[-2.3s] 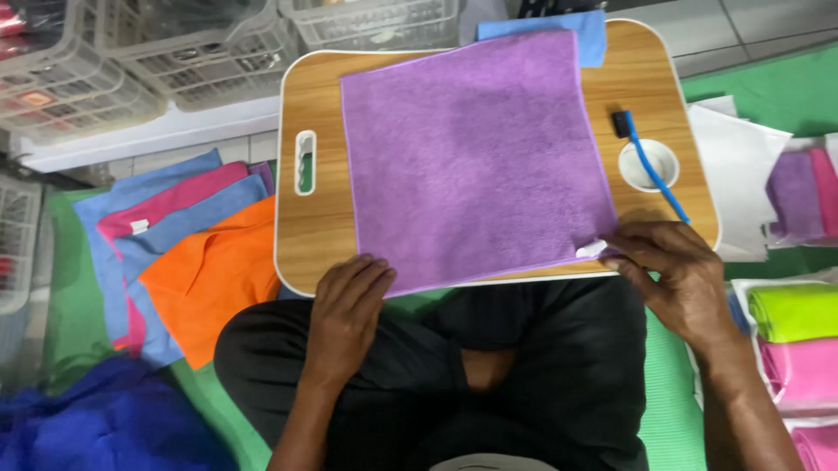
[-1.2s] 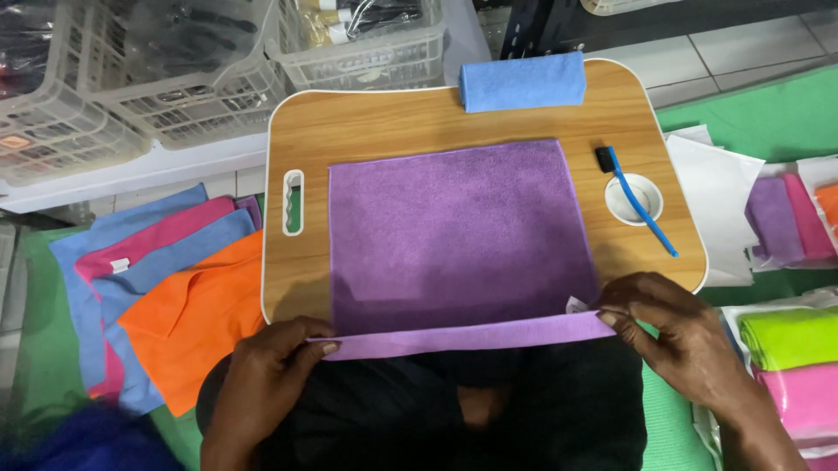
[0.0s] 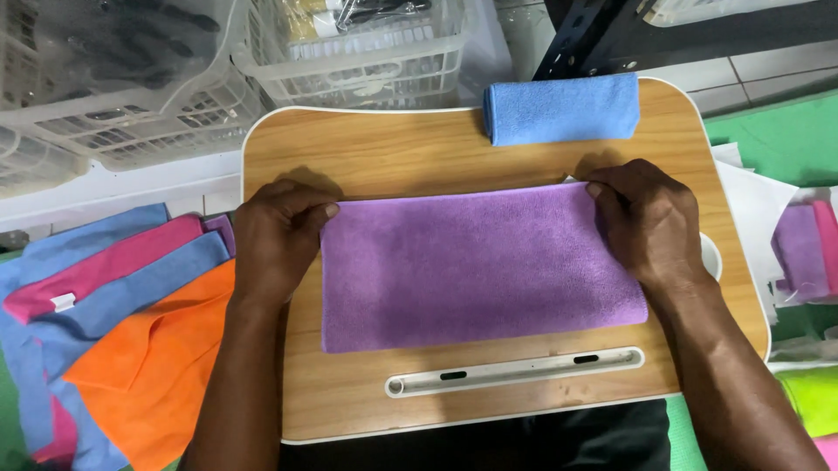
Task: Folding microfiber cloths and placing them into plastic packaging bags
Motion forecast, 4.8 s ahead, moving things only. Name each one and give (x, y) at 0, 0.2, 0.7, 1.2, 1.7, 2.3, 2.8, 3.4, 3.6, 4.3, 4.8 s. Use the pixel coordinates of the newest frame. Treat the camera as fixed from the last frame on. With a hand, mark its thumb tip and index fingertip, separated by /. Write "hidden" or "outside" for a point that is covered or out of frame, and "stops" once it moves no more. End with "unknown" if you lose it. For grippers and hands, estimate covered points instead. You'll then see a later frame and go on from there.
left hand: (330, 214)/(332, 200) (334, 215)/(336, 199) (338, 224)/(346, 202) (329, 272)/(329, 269) (322, 292)/(324, 280) (347, 234)/(348, 217) (342, 234)/(341, 217) (346, 225)/(353, 210) (344, 222)/(351, 205) (351, 201)/(351, 196) (412, 285)/(405, 230)
right hand: (596, 192)/(592, 174) (594, 190)/(591, 168) (584, 198)/(578, 175) (601, 209)/(596, 200) (602, 249)/(599, 234) (611, 220)/(612, 207) (607, 229)/(606, 219) (593, 194)/(593, 183) (593, 192)/(594, 182) (588, 173)/(605, 173) (510, 314)/(521, 235)

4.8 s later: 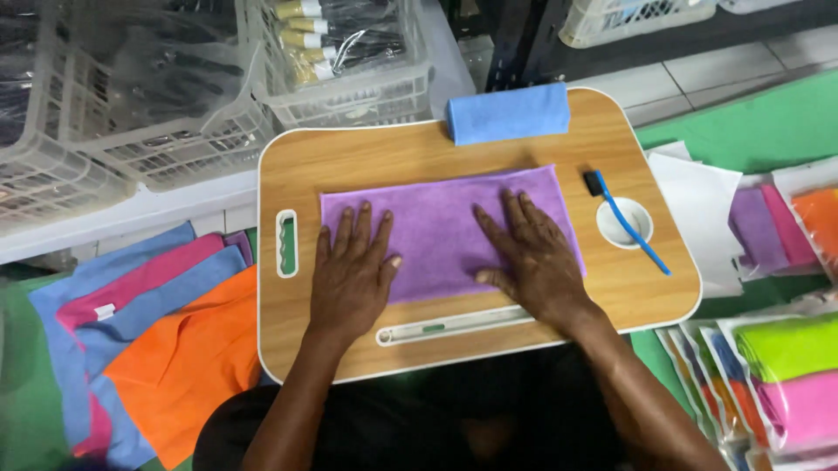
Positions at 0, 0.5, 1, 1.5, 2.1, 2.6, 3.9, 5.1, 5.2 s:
purple microfiber cloth: (443, 237) (460, 228) (462, 227) (463, 233) stops
left hand: (395, 261)/(388, 217) (395, 265)/(380, 223) (405, 276)/(383, 233) (411, 283)/(371, 238) (412, 284)/(364, 236) (413, 284)/(365, 237) (413, 283)/(357, 237) (412, 284)/(348, 236) (413, 284)/(356, 238)
right hand: (475, 276)/(477, 211) (555, 253)/(575, 231) (560, 246)/(580, 227) (564, 244)/(586, 231) (565, 245)/(584, 226) stops

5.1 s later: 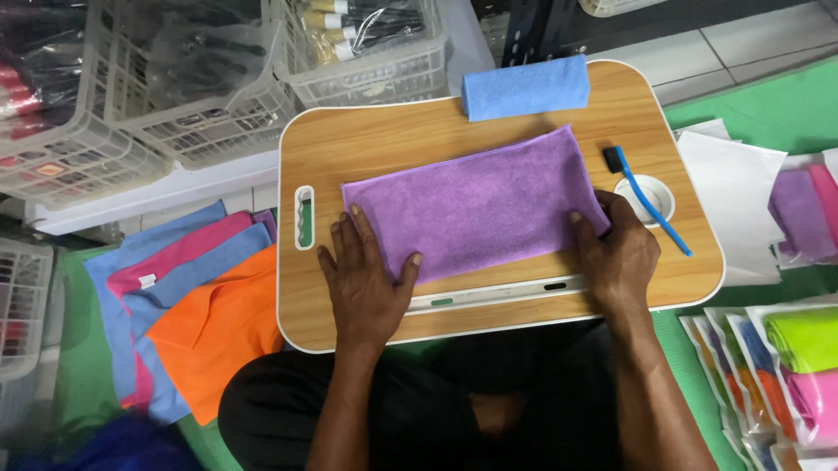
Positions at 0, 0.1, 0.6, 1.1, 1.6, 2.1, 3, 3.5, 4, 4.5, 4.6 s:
purple microfiber cloth: (469, 208) (468, 207) (483, 206) (454, 224) (448, 224) (445, 224) (445, 228) (434, 227) (420, 230) stops
left hand: (418, 257)/(356, 209) (420, 256)/(364, 211) (502, 228)/(492, 187) (512, 170)/(502, 186) (492, 176)/(488, 172) (495, 195)/(522, 141) (517, 163)/(486, 186) (462, 174)/(458, 162) (437, 177)/(431, 159) (375, 206)/(373, 185) (373, 205)/(371, 196)
right hand: (576, 221)/(593, 201) (576, 221)/(592, 201) (568, 221)/(585, 199) (537, 242)/(525, 211) (552, 247)/(536, 205) (500, 274)/(529, 201) (516, 235)/(532, 221) (485, 262)/(476, 220) (456, 300)/(459, 229) (426, 289)/(438, 221) (439, 280)/(439, 219)

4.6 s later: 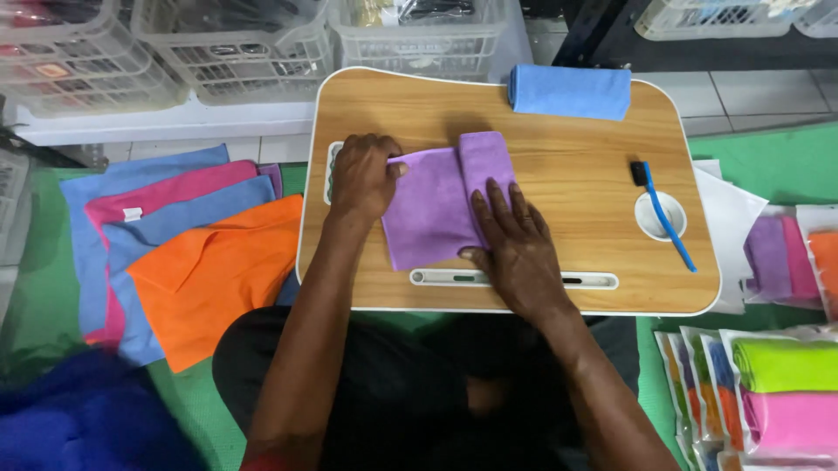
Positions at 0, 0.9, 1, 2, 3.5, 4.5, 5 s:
purple microfiber cloth: (448, 200) (434, 194) (433, 197) (439, 205) (459, 194) (471, 196) (496, 189)
left hand: (399, 172)/(399, 162) (368, 177)/(379, 164) (366, 183)/(375, 170) (369, 215)/(374, 204) (388, 212)/(396, 201) (436, 166)/(433, 158) (456, 163)/(458, 153)
right hand: (461, 255)/(474, 194) (392, 297)/(402, 229) (392, 286)/(406, 230) (463, 270)/(459, 266) (478, 250)/(487, 248) (508, 222)/(509, 206) (537, 212)/(542, 189)

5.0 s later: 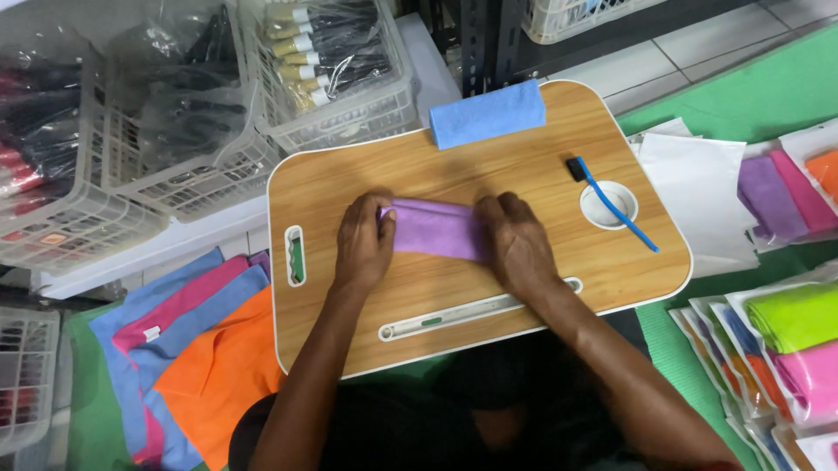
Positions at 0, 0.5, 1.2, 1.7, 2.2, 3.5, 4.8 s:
purple microfiber cloth: (436, 229) (489, 162) (467, 151) (499, 138) (509, 146) (494, 155) (488, 164)
blue brush with black bristles: (608, 203) (608, 203) (384, 172) (320, 134) (327, 126) (340, 163) (340, 163)
white and clear plastic bag: (697, 200) (697, 200) (697, 200) (697, 200) (697, 200) (697, 200) (651, 227)
left hand: (393, 217)/(392, 207) (478, 197)/(484, 155) (462, 171)/(454, 140) (510, 175)/(493, 131) (520, 183)/(504, 139) (464, 195)/(463, 148) (646, 283)/(648, 272)
right hand: (481, 238)/(478, 217) (529, 153)/(526, 135) (394, 184)/(399, 170) (336, 148)/(334, 141) (342, 145)/(341, 135) (517, 180)/(513, 139) (701, 259)/(697, 265)

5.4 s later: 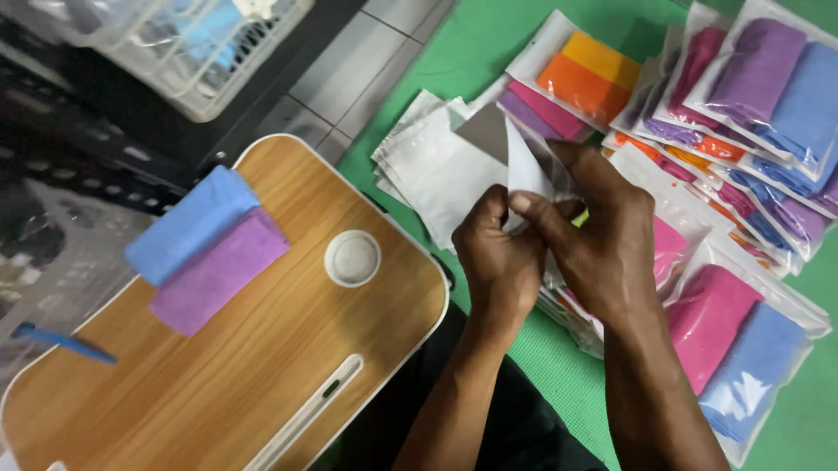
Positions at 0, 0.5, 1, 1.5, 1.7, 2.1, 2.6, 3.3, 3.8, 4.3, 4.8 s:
white and clear plastic bag: (521, 157) (171, 446) (204, 462) outside outside (143, 464) (132, 460) outside outside outside outside
left hand: (549, 210)/(525, 227) outside outside outside outside outside outside outside outside outside outside
right hand: (518, 206)/(538, 157) outside outside outside outside outside outside outside outside outside outside

